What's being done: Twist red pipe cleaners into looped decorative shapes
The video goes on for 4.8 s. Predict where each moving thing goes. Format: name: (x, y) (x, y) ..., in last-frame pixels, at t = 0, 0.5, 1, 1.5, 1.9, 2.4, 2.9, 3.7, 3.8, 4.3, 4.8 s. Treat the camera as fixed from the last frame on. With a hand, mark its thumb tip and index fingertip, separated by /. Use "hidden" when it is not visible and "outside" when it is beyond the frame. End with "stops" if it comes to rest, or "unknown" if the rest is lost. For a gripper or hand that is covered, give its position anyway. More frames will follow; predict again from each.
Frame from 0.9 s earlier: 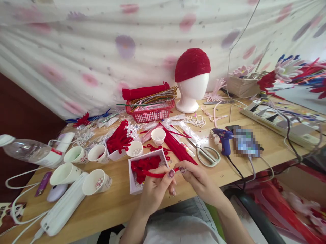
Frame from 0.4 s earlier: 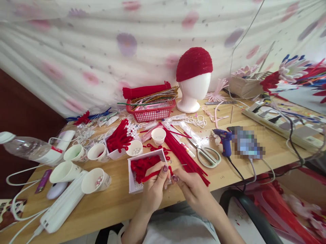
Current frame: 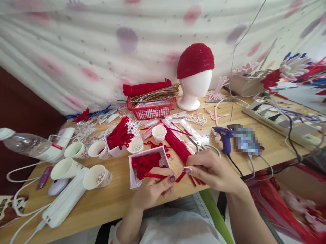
red pipe cleaner: (165, 178) (164, 166) (157, 164) (159, 168) (167, 179) (164, 176) (159, 167) (167, 180) (165, 181) (163, 169) (157, 173)
left hand: (175, 174)/(169, 192) (168, 163)/(165, 178) (163, 159)/(165, 174) (165, 164)/(167, 181) (174, 175)/(170, 191) (168, 174)/(165, 189) (164, 163)/(169, 169) (175, 176)/(182, 179) (175, 179)/(183, 182) (166, 164)/(174, 162) (167, 168)/(174, 171)
right hand: (182, 168)/(194, 179) (179, 177)/(185, 188) (172, 169)/(176, 181) (178, 167)/(184, 180) (185, 169)/(200, 179) (185, 172)/(192, 184) (177, 171)/(185, 182) (190, 171)/(196, 183) (188, 167)/(197, 178) (179, 175)/(185, 186) (180, 162)/(187, 173)

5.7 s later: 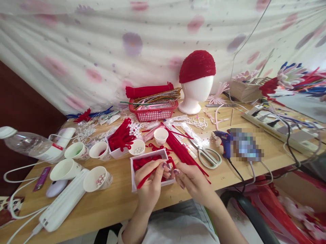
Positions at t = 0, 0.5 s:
red pipe cleaner: (155, 170) (161, 184)
left hand: (163, 164)/(169, 164) (168, 180)/(175, 184)
right hand: (176, 171)/(182, 184) (184, 173)/(193, 186)

